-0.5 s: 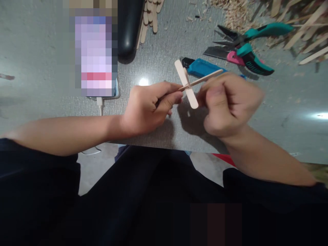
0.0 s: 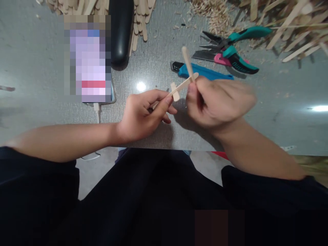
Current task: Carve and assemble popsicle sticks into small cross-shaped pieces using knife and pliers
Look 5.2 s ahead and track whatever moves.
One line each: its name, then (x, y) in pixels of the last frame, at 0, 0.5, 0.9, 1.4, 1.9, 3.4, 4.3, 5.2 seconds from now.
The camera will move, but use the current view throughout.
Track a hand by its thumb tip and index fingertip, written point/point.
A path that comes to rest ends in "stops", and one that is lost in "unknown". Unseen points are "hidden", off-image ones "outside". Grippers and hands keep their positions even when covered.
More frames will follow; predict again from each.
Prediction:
blue utility knife: (204, 72) (204, 72) (204, 72) (204, 72) (204, 72) (193, 94) (192, 96) (190, 97)
crossed popsicle stick assembly: (175, 91) (184, 90) (184, 92) (177, 82) (167, 85) stops
notched popsicle stick: (190, 70) (179, 82) (177, 85) (174, 88) (186, 77) (181, 73) (183, 76) (179, 82)
left hand: (181, 96)/(176, 104) (173, 95)/(179, 93) (172, 98)/(177, 97) (172, 87)/(171, 90) (167, 89)/(171, 83) (178, 85)/(168, 103) (177, 88)/(170, 104) (172, 92)/(171, 107)
right hand: (184, 91)/(179, 91) (172, 98)/(182, 121) (167, 103)/(190, 121) (165, 106)/(182, 124) (173, 104)/(187, 117) (186, 103)/(177, 94) (191, 104)/(175, 94) (185, 107)/(172, 95)

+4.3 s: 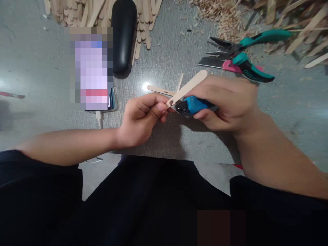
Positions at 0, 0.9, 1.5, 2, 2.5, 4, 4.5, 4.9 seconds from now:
notched popsicle stick: (184, 90) (181, 96) (186, 98) (186, 100) (180, 99) (185, 98) (186, 95) (187, 95)
left hand: (177, 103)/(172, 116) (173, 105)/(172, 120) (175, 107)/(171, 122) (181, 109)/(171, 123) (182, 113)/(169, 124) (177, 111)/(173, 122) (178, 108)/(171, 124) (178, 108)/(172, 124)
right hand: (194, 117)/(178, 103) (187, 121)/(174, 106) (189, 123)/(178, 107) (186, 127)/(180, 110) (179, 126)/(175, 107) (186, 121)/(178, 113) (186, 120)/(179, 106) (191, 118)/(179, 110)

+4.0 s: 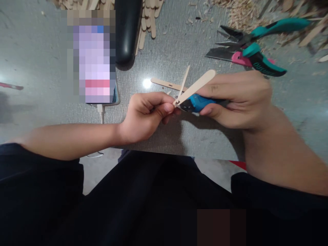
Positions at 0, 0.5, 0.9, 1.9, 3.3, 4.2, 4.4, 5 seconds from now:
blue utility knife: (202, 103) (202, 101) (202, 102) (201, 94) (197, 97) (219, 78) (219, 68) (219, 65)
crossed popsicle stick assembly: (173, 86) (173, 86) (173, 86) (173, 86) (173, 86) (173, 86) (173, 86) (184, 86)
notched popsicle stick: (192, 90) (194, 86) (195, 86) (190, 71) (192, 78) (184, 70) (179, 69) (167, 61)
left hand: (184, 103)/(178, 116) (186, 99)/(176, 118) (186, 100)/(177, 118) (200, 91)/(177, 113) (192, 93)/(174, 115) (186, 87)/(176, 105) (185, 89)/(180, 99) (179, 80)/(172, 93)
right hand: (192, 115)/(183, 107) (191, 114)/(184, 99) (198, 112)/(184, 104) (202, 97)/(189, 107) (199, 97)/(200, 111) (213, 81)/(208, 89) (197, 78)/(211, 65) (180, 91)/(180, 91)

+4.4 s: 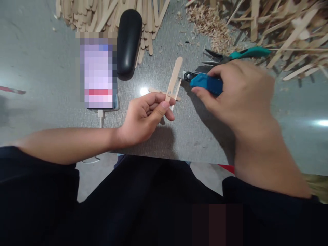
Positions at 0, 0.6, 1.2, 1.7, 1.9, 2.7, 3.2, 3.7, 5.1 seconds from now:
blue utility knife: (206, 82) (216, 90) stops
crossed popsicle stick assembly: (176, 98) (177, 96) (222, 82) (218, 82) (216, 83) (197, 99) (200, 109) (208, 107) (217, 107)
notched popsicle stick: (173, 82) (164, 75) (174, 86) (183, 95) (183, 94) (178, 98) (178, 113) (177, 111) (170, 109)
left hand: (178, 99)/(174, 107) (173, 91)/(168, 101) (171, 106)/(176, 113) (180, 112)/(178, 116) (178, 111)/(179, 116) (178, 104)/(165, 89) (184, 108)/(175, 108) (180, 105)/(169, 92) (179, 118)/(175, 113)
right hand: (189, 89)/(200, 79) (175, 100)/(174, 100) (206, 83)/(202, 98) (205, 89)/(194, 100) (204, 94)/(195, 93) (193, 106)/(190, 109) (189, 104)/(192, 109) (187, 114)/(195, 101) (190, 112)/(191, 117)

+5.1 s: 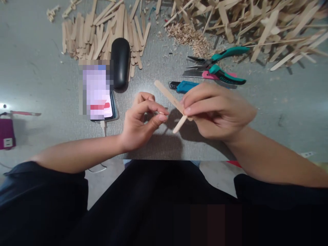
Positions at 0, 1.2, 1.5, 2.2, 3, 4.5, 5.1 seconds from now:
crossed popsicle stick assembly: (179, 108) (167, 114) (165, 115) (163, 116) (162, 116) (172, 120) (169, 119)
notched popsicle stick: (161, 113) (161, 111) (161, 110) (161, 109) (165, 108) (178, 116) (175, 116)
left hand: (170, 120)/(166, 115) (161, 98)/(161, 104) (161, 96)/(158, 105) (159, 98)/(157, 109) (163, 101)/(157, 112) (173, 113)/(164, 115) (170, 107)/(166, 115)
right hand: (179, 113)/(179, 117) (170, 115)/(168, 118) (166, 117)/(165, 119) (165, 119)/(163, 118) (163, 116)/(167, 121) (166, 122)/(176, 124) (166, 121)/(174, 122)

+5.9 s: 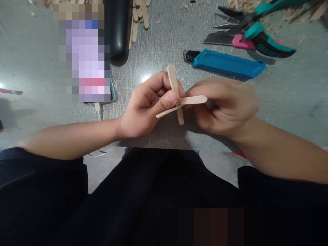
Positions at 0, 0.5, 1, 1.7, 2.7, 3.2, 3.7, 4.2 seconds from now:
crossed popsicle stick assembly: (178, 104) (178, 104) (176, 103) (181, 92) (196, 79) (197, 66) (182, 71) outside
notched popsicle stick: (190, 100) (189, 101) (185, 102) (194, 84) (202, 72) (203, 63) (186, 69) outside
left hand: (186, 84)/(173, 97) (183, 83)/(171, 97) (187, 92)/(172, 99) (189, 93)/(177, 84) (176, 78)/(172, 60) (185, 72)/(161, 87) (173, 73)/(154, 85) (165, 79)/(153, 89)
right hand: (179, 105)/(179, 112) (179, 101)/(182, 108) (179, 98)/(177, 108) (180, 91)/(182, 96) (186, 87)/(195, 89) (199, 75)/(215, 48) (187, 83)/(176, 83) outside

